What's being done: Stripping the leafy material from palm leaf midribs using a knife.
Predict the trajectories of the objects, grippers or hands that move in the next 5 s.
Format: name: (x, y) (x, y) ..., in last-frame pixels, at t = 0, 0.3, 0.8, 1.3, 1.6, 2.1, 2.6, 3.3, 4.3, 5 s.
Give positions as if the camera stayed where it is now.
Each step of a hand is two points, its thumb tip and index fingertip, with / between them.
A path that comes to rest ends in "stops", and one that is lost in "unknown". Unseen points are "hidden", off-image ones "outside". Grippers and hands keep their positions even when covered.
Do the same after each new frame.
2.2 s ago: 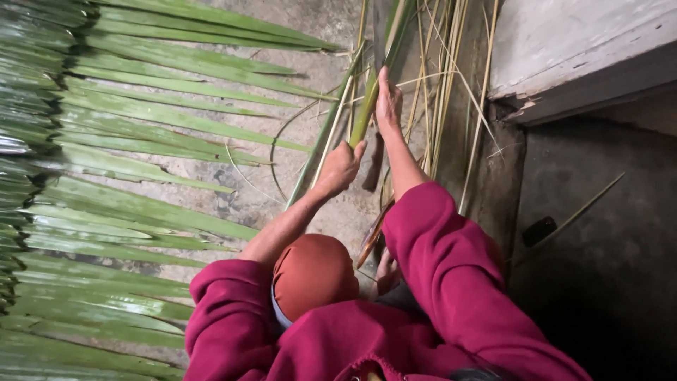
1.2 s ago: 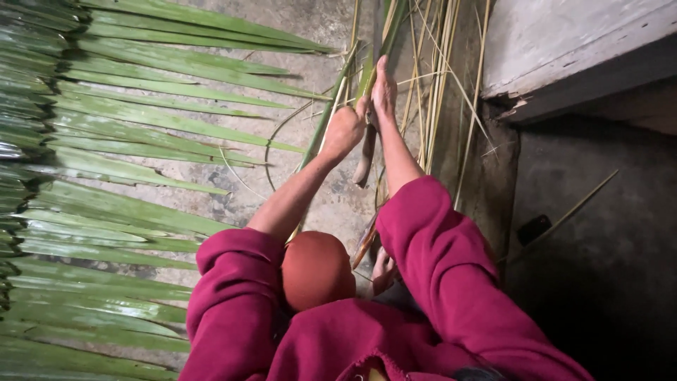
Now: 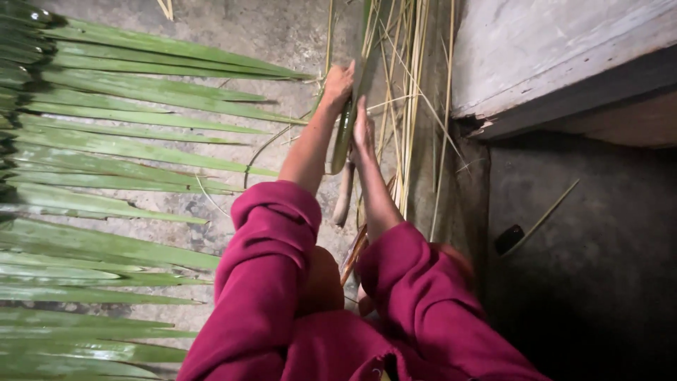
large knife with wooden handle: (354, 127) (360, 129) (364, 144) (350, 148) (351, 152) (351, 156) (353, 155) (353, 154) (356, 154) (392, 148)
wide split palm stalk half: (355, 85) (362, 82) (311, 66) (298, 83) (293, 98) (284, 105) (287, 106) (290, 104) (293, 100) (304, 97)
narrow split palm stalk half: hidden hidden (378, 56) (362, 69) (362, 69) (362, 69) (362, 69) (362, 69) (362, 69) (374, 66)
slender green palm midrib: (295, 160) (295, 160) (295, 160) (295, 160) (295, 160) (295, 160) (298, 138) (297, 149) hidden hidden
left hand: (356, 64)/(350, 83) (366, 52)/(353, 78) (305, 63)/(310, 78) (298, 116)/(291, 104) (289, 141)/(279, 129) (293, 140)/(293, 139) (295, 142)/(293, 139) (301, 157)/(296, 146) (273, 154)/(270, 152) (365, 138)/(357, 136)
right hand: (363, 99)/(344, 118) (372, 95)/(350, 109) (379, 115)/(366, 130) (355, 135)/(347, 150) (344, 145)/(346, 158) (343, 150)/(347, 161) (344, 149)/(348, 160) (344, 147)/(347, 158) (348, 148)/(351, 158) (383, 140)/(385, 150)

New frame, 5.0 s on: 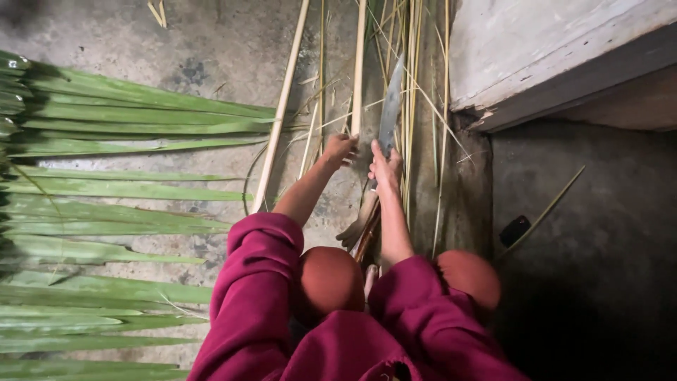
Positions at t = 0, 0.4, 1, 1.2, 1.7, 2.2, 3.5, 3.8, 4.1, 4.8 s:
large knife with wooden handle: (384, 150) (376, 149) (369, 152) (363, 155) (351, 154) (368, 147) (363, 148) stops
narrow split palm stalk half: (359, 69) (346, 74) (334, 77) (345, 76) (349, 74) (306, 152) (291, 158) (261, 209) (265, 199) (273, 172)
left hand: (358, 140)/(351, 138) (335, 139)/(330, 140) (322, 148)/(318, 155) (331, 141)/(329, 146) (341, 137)/(333, 143) (285, 176)/(286, 183) (290, 182)/(279, 177) (226, 326)/(219, 321) (271, 211)/(265, 203) (269, 168)/(266, 168)
right hand: (374, 142)/(377, 152) (368, 141)/(370, 151) (357, 141)/(362, 152) (344, 148)/(353, 154) (332, 158)/(340, 155) (350, 149)/(363, 149) (351, 143)/(358, 148) stops

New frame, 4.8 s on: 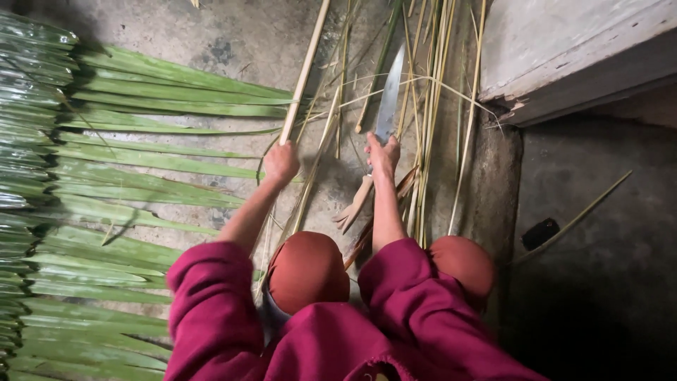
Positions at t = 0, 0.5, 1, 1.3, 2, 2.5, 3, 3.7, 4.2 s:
wide split palm stalk half: (297, 97) (297, 97) (297, 97) (297, 97) (292, 106) (304, 104) (294, 175) (293, 174) (297, 179)
narrow split palm stalk half: (290, 159) (278, 207) (268, 247) (247, 302) hidden hidden hidden hidden hidden
left hand: (289, 154)/(286, 153) (265, 246)/(265, 250) (251, 309)/(239, 314) (222, 342)/(217, 349) (283, 168)/(275, 161) (296, 167)/(285, 158) (257, 264)/(265, 268) (266, 243)/(267, 250) (264, 304)/(262, 312)

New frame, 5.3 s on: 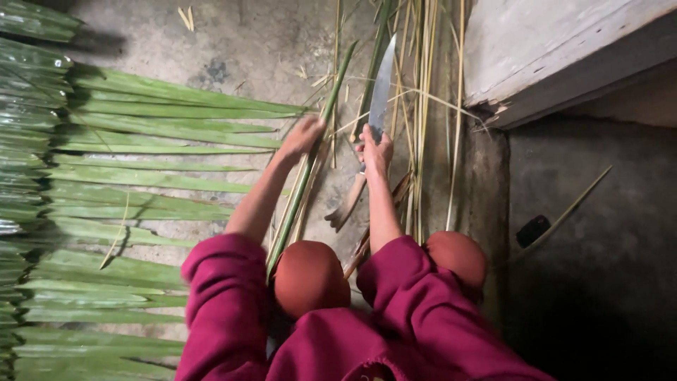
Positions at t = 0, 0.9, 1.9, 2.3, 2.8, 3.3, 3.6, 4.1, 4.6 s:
large knife with wooden handle: (374, 131) (383, 77) (375, 73) (371, 71) stops
slender green palm midrib: (312, 157) (319, 138) (323, 136) stops
left hand: (325, 126)/(323, 129) (321, 109)/(332, 124) (325, 112)/(325, 130) (328, 109)/(331, 132) (332, 110)/(337, 138) stops
right hand: (367, 127)/(366, 134) (373, 70)/(375, 82) (364, 67)/(366, 70) (359, 66)/(364, 71) (349, 59)/(364, 73) (346, 55)/(361, 73) stops

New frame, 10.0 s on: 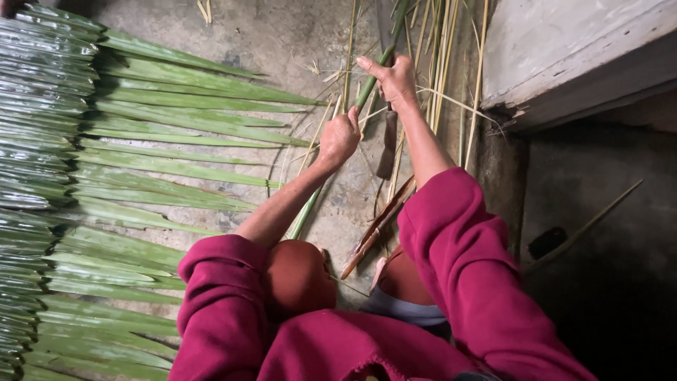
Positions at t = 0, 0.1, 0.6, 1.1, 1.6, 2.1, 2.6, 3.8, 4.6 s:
large knife with wooden handle: (388, 66) (388, 64) (372, 67) (363, 71) (348, 73) (357, 67) (346, 70) stops
slender green palm midrib: (347, 129) (346, 127) (335, 118) (329, 127) (323, 118) (327, 123) (326, 102) (330, 95) (336, 101)
left hand: (355, 110)/(350, 134) (355, 109)/(350, 131) (352, 89)/(347, 110) (334, 120)/(335, 138) (333, 98)/(334, 119) (324, 124)/(327, 144) (335, 86)/(338, 107) (340, 82)/(341, 99) (342, 90)/(346, 107)
right hand: (362, 60)/(383, 71) (360, 61)/(381, 71) (344, 61)/(365, 73) (334, 62)/(361, 73) (332, 59)/(346, 78) (357, 46)/(353, 72) (344, 58)/(342, 79) (340, 63)/(349, 79) (347, 64)/(352, 81)

